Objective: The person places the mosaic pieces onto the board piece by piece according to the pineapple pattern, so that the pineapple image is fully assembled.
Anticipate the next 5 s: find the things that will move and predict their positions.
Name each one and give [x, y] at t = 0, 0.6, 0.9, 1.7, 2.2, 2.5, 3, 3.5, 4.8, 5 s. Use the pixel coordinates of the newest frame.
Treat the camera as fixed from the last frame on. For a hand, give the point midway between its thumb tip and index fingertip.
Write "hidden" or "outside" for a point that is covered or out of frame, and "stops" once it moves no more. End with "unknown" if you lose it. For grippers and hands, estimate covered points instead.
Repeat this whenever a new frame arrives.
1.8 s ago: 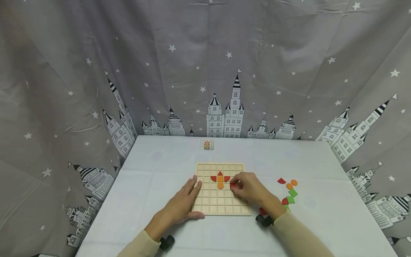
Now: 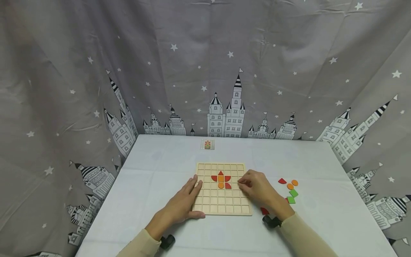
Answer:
red quarter-circle tile: [282, 181] [282, 181] [282, 181] [280, 180] [272, 176] [265, 175] [247, 174] [228, 177] [214, 184] [214, 185]
right hand: [230, 185] [256, 180] [264, 180] [267, 183] [261, 177] [255, 175] [238, 175] [220, 177] [205, 181] [205, 181]

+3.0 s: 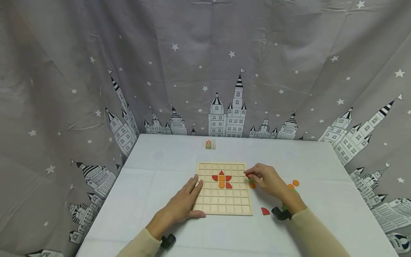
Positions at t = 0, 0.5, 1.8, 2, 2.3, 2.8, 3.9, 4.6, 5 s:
red quarter-circle tile: [247, 174] [229, 177] [214, 184] stops
right hand: [239, 175] [221, 177] [205, 180] [206, 181] [205, 183] [206, 185] [220, 184] [239, 186] [246, 186]

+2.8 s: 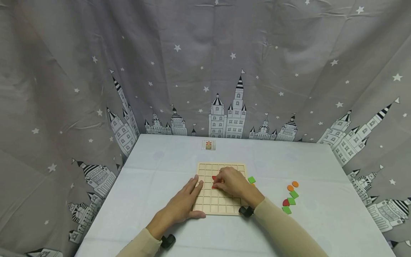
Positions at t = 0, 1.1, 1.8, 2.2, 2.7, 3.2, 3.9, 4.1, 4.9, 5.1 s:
green square tile: [252, 180] [252, 180] [252, 180] [252, 180] [252, 180] [252, 182] [238, 186] [232, 189] [223, 194] [222, 193]
right hand: [206, 186] [220, 185] [239, 186] [246, 187] [245, 181] [245, 181] [231, 185] [225, 189] [216, 195] [214, 194]

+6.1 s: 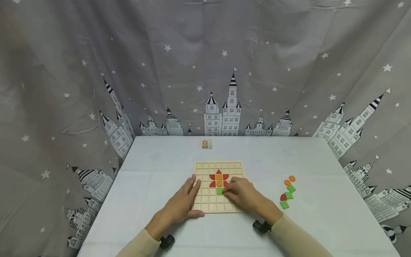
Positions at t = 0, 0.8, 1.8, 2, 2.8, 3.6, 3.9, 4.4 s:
orange round tile: [251, 185] [251, 185] [250, 186] [249, 185] [242, 186] [230, 192] [228, 192] [227, 191]
right hand: [216, 194] [240, 186] [241, 186] [240, 185] [233, 186] [222, 192] [220, 193] [218, 192]

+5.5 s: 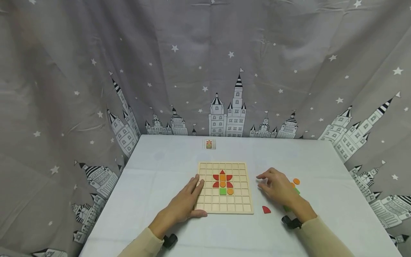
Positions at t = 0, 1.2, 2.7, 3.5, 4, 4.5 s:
orange round tile: [296, 181] [296, 181] [281, 178] [259, 180] [244, 184] [229, 189]
right hand: [250, 182] [286, 182] [270, 179] [249, 180] [235, 184] [221, 189]

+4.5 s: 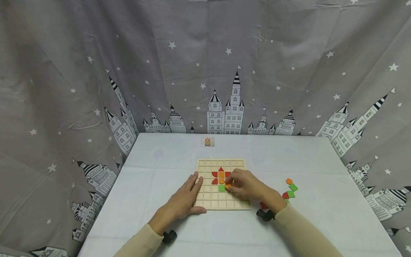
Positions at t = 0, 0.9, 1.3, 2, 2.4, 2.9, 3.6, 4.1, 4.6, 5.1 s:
orange round tile: [228, 186] [214, 188] stops
orange round tile: [289, 181] [289, 181] [289, 181] [289, 181] [289, 181] [289, 181] [289, 180] [285, 178] [272, 179] [256, 189]
right hand: [220, 186] [206, 191] [209, 189] [246, 180] [270, 179] [279, 182] [279, 181] [275, 180] [263, 181] [246, 187]

